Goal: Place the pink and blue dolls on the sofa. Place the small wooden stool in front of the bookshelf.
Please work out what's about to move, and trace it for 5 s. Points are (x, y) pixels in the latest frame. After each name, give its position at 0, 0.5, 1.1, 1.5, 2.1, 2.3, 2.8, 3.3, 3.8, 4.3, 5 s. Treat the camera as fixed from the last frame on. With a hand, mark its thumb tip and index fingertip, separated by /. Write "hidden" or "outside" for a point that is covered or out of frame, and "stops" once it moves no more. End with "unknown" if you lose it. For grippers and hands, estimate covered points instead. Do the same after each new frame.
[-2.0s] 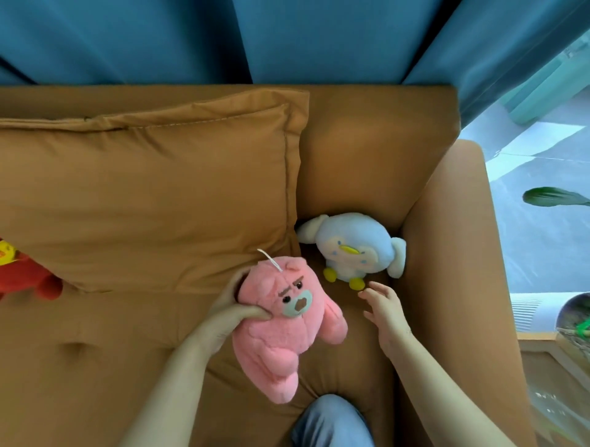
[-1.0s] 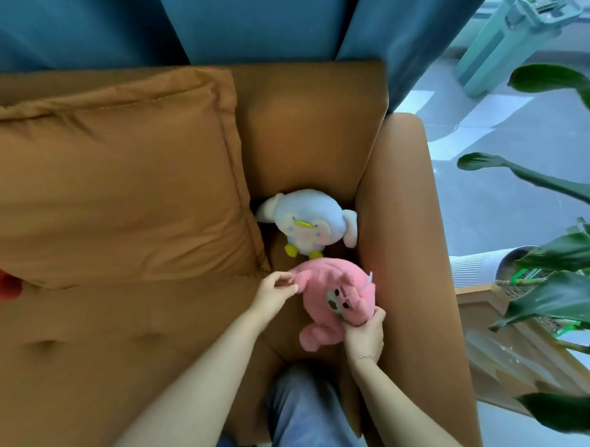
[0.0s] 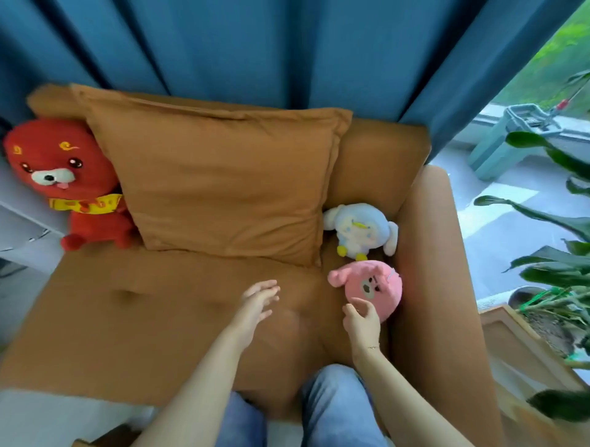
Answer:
small wooden stool: (103, 440) (103, 440) (103, 440) (103, 440) outside outside outside outside outside stops
left hand: (276, 291)/(280, 285) outside outside outside outside outside outside outside outside outside unknown
right hand: (346, 306)/(349, 298) outside outside outside outside/(75, 437) outside/(77, 444) outside/(6, 405) outside outside outside unknown

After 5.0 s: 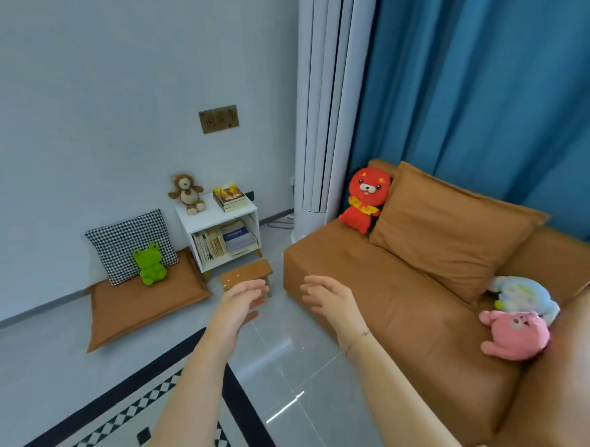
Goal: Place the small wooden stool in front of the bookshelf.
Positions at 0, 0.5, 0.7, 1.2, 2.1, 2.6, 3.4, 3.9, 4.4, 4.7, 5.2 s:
left hand: (258, 292)/(269, 284) outside outside unknown
right hand: (311, 290)/(303, 281) outside outside unknown

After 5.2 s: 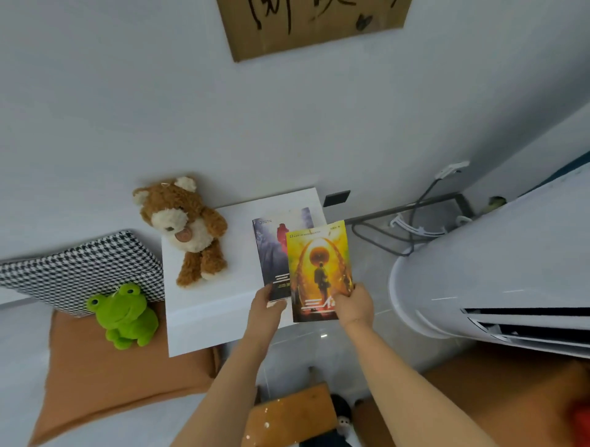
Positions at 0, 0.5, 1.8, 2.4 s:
yellow-covered book: (320, 271) (286, 264) (290, 250) (290, 253)
left hand: (284, 301)/(277, 287) (203, 274)/(233, 242) (265, 267)/(259, 261) (267, 272)/(262, 262)
right hand: (333, 288)/(341, 292) (330, 350)/(343, 296) (303, 248)/(310, 249) (301, 255)/(314, 252)

